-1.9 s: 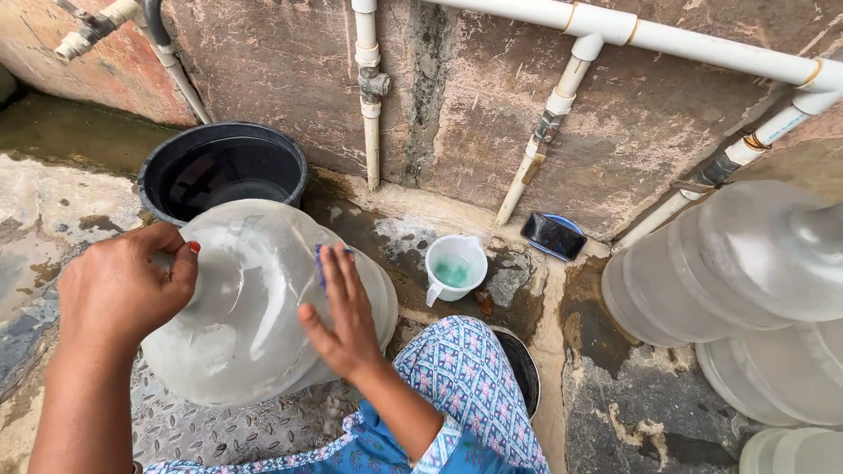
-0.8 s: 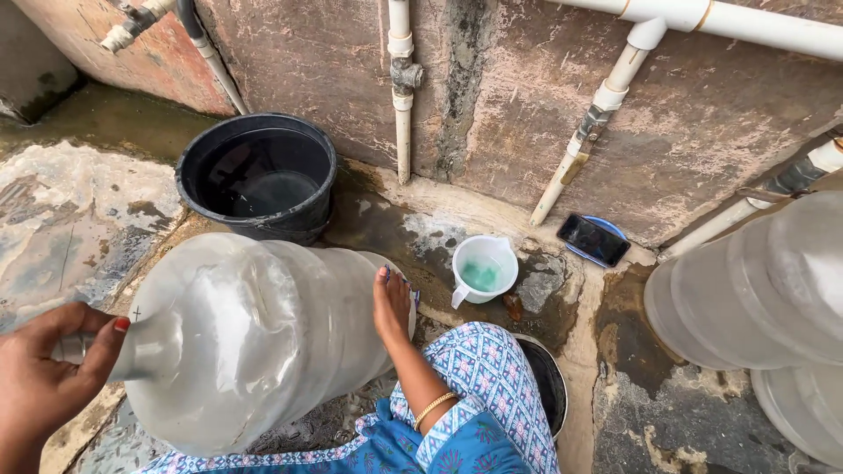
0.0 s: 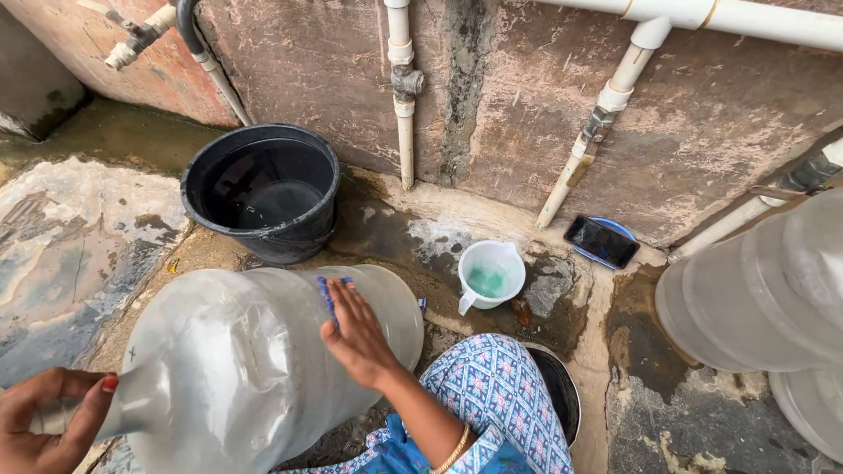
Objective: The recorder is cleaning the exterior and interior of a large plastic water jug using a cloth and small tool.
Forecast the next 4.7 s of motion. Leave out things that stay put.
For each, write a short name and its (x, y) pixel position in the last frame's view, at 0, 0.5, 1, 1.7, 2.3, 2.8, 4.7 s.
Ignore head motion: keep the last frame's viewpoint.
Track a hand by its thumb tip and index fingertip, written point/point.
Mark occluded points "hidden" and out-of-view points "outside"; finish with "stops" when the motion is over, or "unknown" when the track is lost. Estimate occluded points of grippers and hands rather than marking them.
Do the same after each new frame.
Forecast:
large clear plastic water jug: (257, 369) (237, 381) (236, 365) (226, 367) (242, 333) (231, 332) hidden
blue scrubbing cloth: (329, 298) (287, 336) (419, 314) (376, 305) (394, 323) (395, 328) (282, 355)
left hand: (113, 386)/(104, 393) (75, 426)/(95, 412) (62, 394)/(44, 410) (69, 371)/(50, 373) (90, 324)/(72, 319) (86, 322)/(66, 317) unknown
right hand: (327, 323)/(337, 282) (286, 410)/(284, 334) (417, 301)/(405, 311) (359, 307)/(382, 298) (370, 321)/(391, 311) (384, 319)/(399, 320) (300, 402)/(297, 333)

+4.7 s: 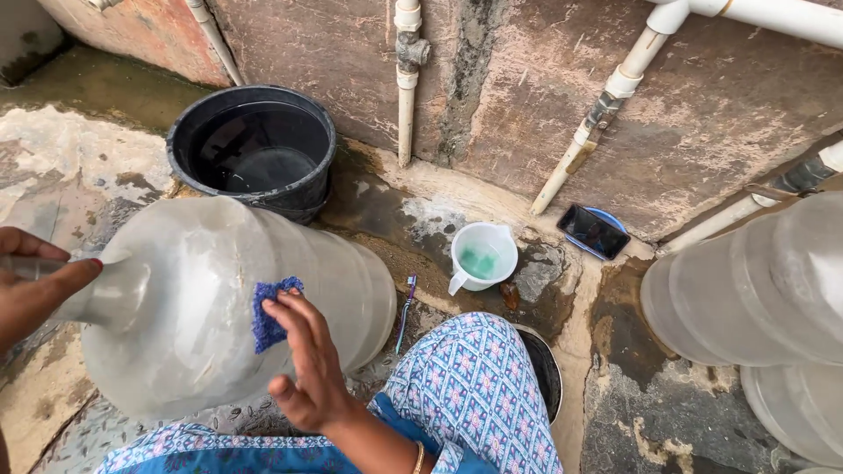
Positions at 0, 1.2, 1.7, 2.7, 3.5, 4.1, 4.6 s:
large clear plastic water jug: hidden (244, 277) (249, 272) (262, 270) (264, 266) (265, 266) (247, 269)
blue scrubbing cloth: (275, 312) (269, 324) (265, 331) (334, 241) (193, 303) (275, 324) (301, 316)
right hand: (294, 358)/(291, 292) (250, 404)/(283, 314) (238, 413)/(272, 324) (291, 310)/(327, 238) (173, 414)/(183, 308) (254, 395)/(257, 331) (251, 402)/(284, 320)

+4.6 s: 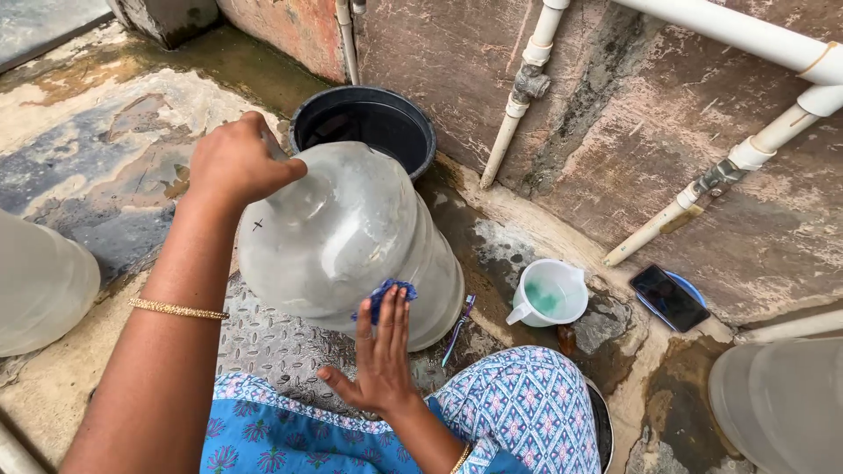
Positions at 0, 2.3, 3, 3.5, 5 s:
large clear plastic water jug: (349, 244) (309, 263) (346, 249) (346, 249) (344, 240)
blue scrubbing cloth: (387, 299) (408, 281) (412, 276) (390, 266) (421, 299)
left hand: (298, 169)/(261, 137) (215, 182)/(207, 185) (280, 170)/(262, 161) (293, 162)/(282, 155) (272, 151)/(258, 142)
right hand: (324, 365)/(373, 299) (420, 300)/(422, 273) (385, 321)/(419, 266) (378, 335)/(398, 254) (388, 315)/(431, 298)

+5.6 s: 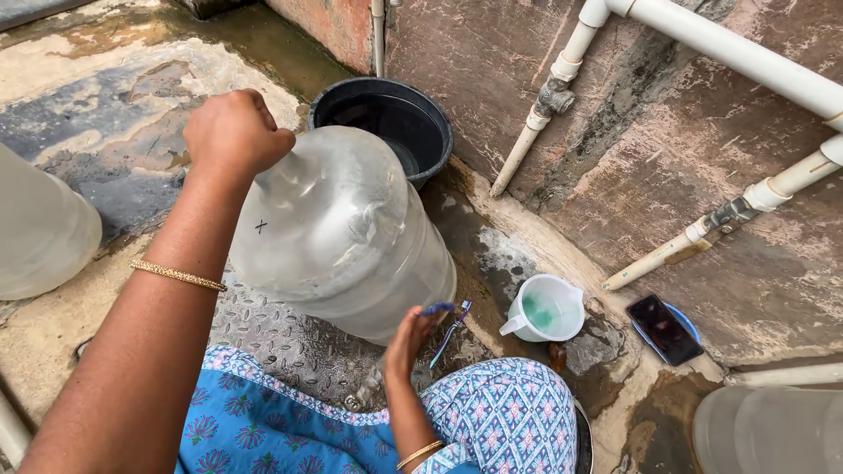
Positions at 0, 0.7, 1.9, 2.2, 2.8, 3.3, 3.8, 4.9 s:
large clear plastic water jug: (345, 234) (346, 235) (367, 250) (361, 253) (358, 264) (378, 252) (386, 250) (401, 251)
blue scrubbing cloth: (437, 311) (446, 316) (409, 279) (404, 268) (391, 177) (360, 260) (334, 279) (470, 283)
left hand: (278, 142)/(264, 135) (279, 145)/(269, 138) (337, 142)/(337, 134) (327, 149)/(327, 141) (344, 161)/(338, 152) (350, 153)/(337, 150) (364, 140)/(356, 137) (389, 193)/(367, 162)
right hand: (422, 310)/(443, 313) (440, 307)/(439, 311) (337, 324)/(414, 276) (345, 320)/(403, 266) (371, 187)/(372, 171) (313, 325)/(341, 256) (292, 355)/(314, 282) (422, 320)/(474, 280)

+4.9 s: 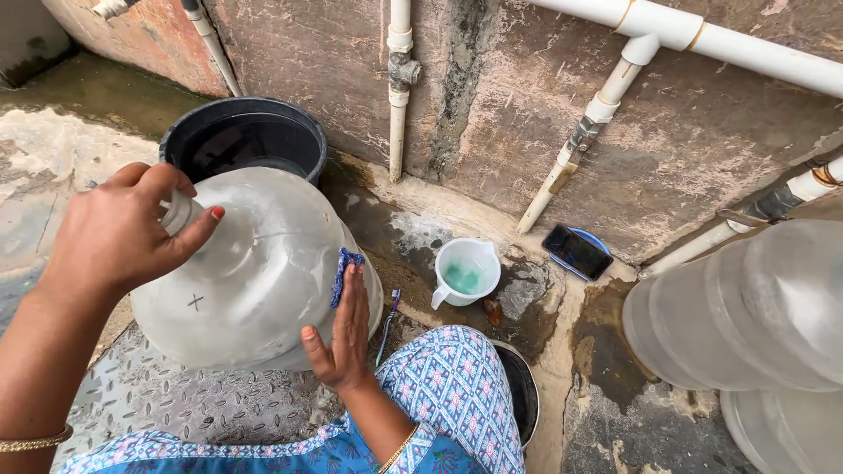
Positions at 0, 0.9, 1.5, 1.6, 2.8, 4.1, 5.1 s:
large clear plastic water jug: (257, 270) (263, 286) (256, 299) (259, 291) (229, 282) (207, 277) (208, 282)
blue scrubbing cloth: (345, 275) (344, 254) (326, 261) (244, 334) (248, 343) (306, 316) (346, 306)
left hand: (217, 217)/(181, 192) (280, 207)/(268, 205) (280, 204)/(267, 208) (276, 199)/(270, 203) (171, 154)/(170, 160) (114, 186)/(105, 188) (98, 170)/(83, 188)
right hand: (305, 328)/(351, 270) (305, 317)/(343, 239) (278, 319)/(318, 245) (207, 451)/(224, 349) (206, 420)/(245, 342) (272, 356)/(313, 309) (330, 311)/(360, 300)

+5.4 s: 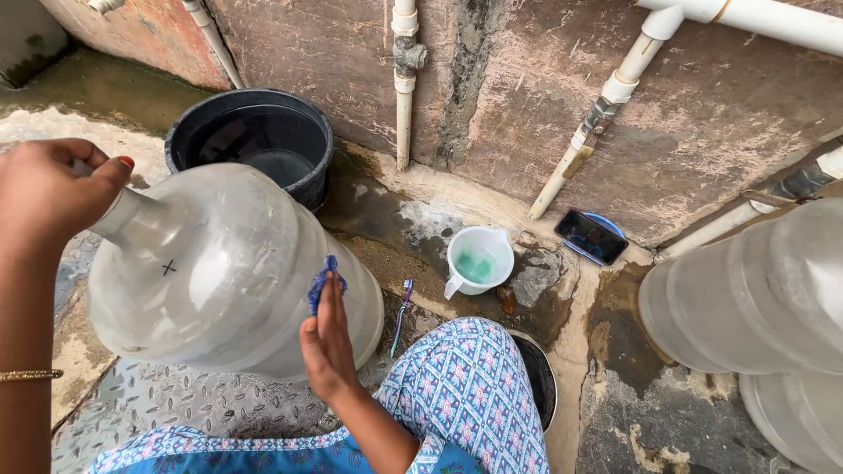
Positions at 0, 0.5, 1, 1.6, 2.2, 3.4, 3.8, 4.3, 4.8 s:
large clear plastic water jug: (234, 271) (241, 271) (234, 262) (242, 262) (240, 260) (245, 268) (253, 267) (243, 286) (272, 267)
blue scrubbing cloth: (325, 283) (336, 277) (332, 283) (359, 307) (355, 292) (256, 333) (263, 259) (251, 188) (140, 225)
left hand: (123, 168)/(106, 183) (147, 162)/(125, 173) (127, 154)/(109, 165) (128, 162)/(111, 168) (119, 168)/(103, 173) (154, 153)/(149, 147) (167, 147)/(166, 140) (186, 149)/(179, 141) (226, 152)/(214, 141)
right hand: (314, 319)/(330, 276) (316, 319)/(341, 274) (308, 326)/(339, 281) (345, 321)/(369, 312) (345, 312)/(359, 289) (236, 399)/(253, 337) (214, 334)/(256, 259) (198, 222)/(247, 174) (111, 327)/(137, 238)

